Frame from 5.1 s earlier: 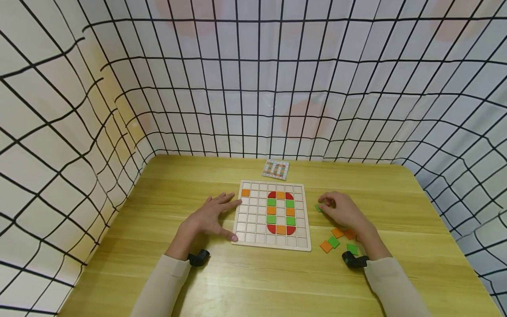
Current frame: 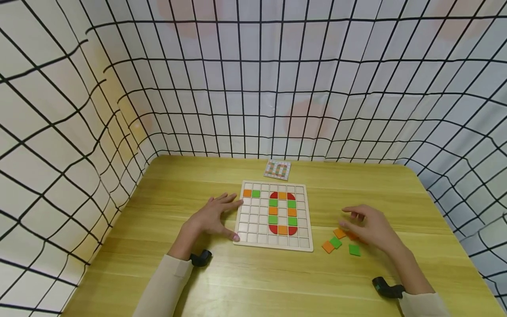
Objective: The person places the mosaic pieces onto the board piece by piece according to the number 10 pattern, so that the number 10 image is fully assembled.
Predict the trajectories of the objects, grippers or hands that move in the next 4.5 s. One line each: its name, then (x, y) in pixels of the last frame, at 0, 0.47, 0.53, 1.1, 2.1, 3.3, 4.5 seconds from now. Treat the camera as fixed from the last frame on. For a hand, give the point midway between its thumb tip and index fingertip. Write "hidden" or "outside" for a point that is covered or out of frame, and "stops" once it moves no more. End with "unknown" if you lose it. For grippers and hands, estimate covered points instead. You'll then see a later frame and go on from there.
orange square mosaic tile: (364, 238) (364, 238) (364, 238) (365, 235) (323, 209) (255, 200) (255, 202)
right hand: (345, 217) (361, 232) (362, 233) (365, 234) (324, 211) (258, 201) (267, 199)

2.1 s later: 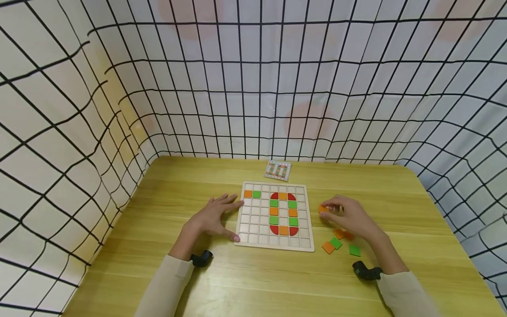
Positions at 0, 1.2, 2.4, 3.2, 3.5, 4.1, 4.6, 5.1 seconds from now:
orange square mosaic tile: (323, 210) (255, 201) stops
green square mosaic tile: (355, 250) (355, 250) (355, 250) (355, 250) (355, 250) (355, 250) (354, 250) (349, 239)
right hand: (325, 211) (259, 202) (267, 200) (317, 208) (335, 215) (358, 240) (360, 250) (354, 239)

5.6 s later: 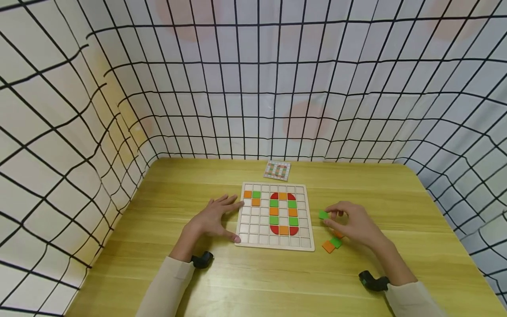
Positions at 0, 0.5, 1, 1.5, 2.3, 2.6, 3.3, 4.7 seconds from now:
green square mosaic tile: (323, 215) (292, 208) (263, 209) (255, 209) stops
right hand: (329, 218) (297, 211) (269, 210) (261, 210) (265, 209) (276, 209) (317, 217) (344, 230)

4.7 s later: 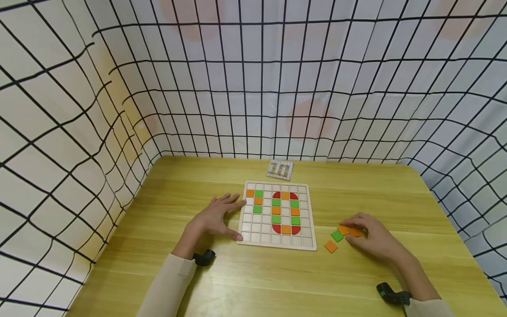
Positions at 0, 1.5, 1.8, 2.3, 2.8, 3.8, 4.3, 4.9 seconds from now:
orange square mosaic tile: (344, 230) (277, 211) (263, 214) (256, 217) stops
right hand: (346, 230) (283, 213) (267, 216) (261, 218) (263, 218) (315, 218) (335, 231) (340, 234)

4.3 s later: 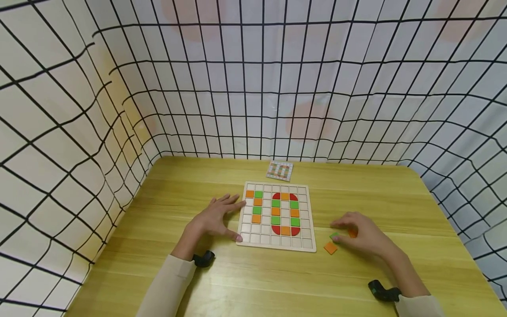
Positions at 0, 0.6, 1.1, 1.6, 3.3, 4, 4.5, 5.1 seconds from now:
green square mosaic tile: (335, 237) (336, 238) (333, 233) (314, 221) (256, 228) stops
right hand: (335, 232) (340, 235) (336, 234) (318, 223) (260, 229) (261, 229) (285, 223) (313, 230)

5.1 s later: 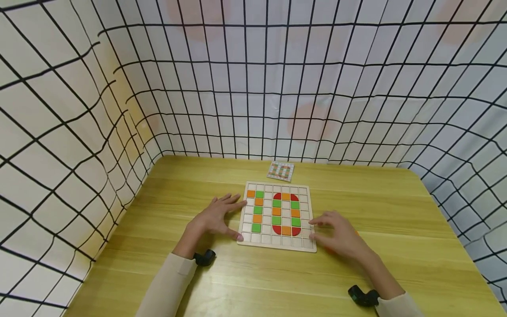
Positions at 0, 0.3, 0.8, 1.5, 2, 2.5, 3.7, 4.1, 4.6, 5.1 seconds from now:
orange square mosaic tile: (331, 248) (331, 248) (330, 244) (328, 241) (321, 230) (300, 218) (246, 225) stops
right hand: (314, 230) (324, 235) (330, 233) (332, 240) (326, 230) (306, 220) (254, 227) (253, 227) (255, 226) (282, 220)

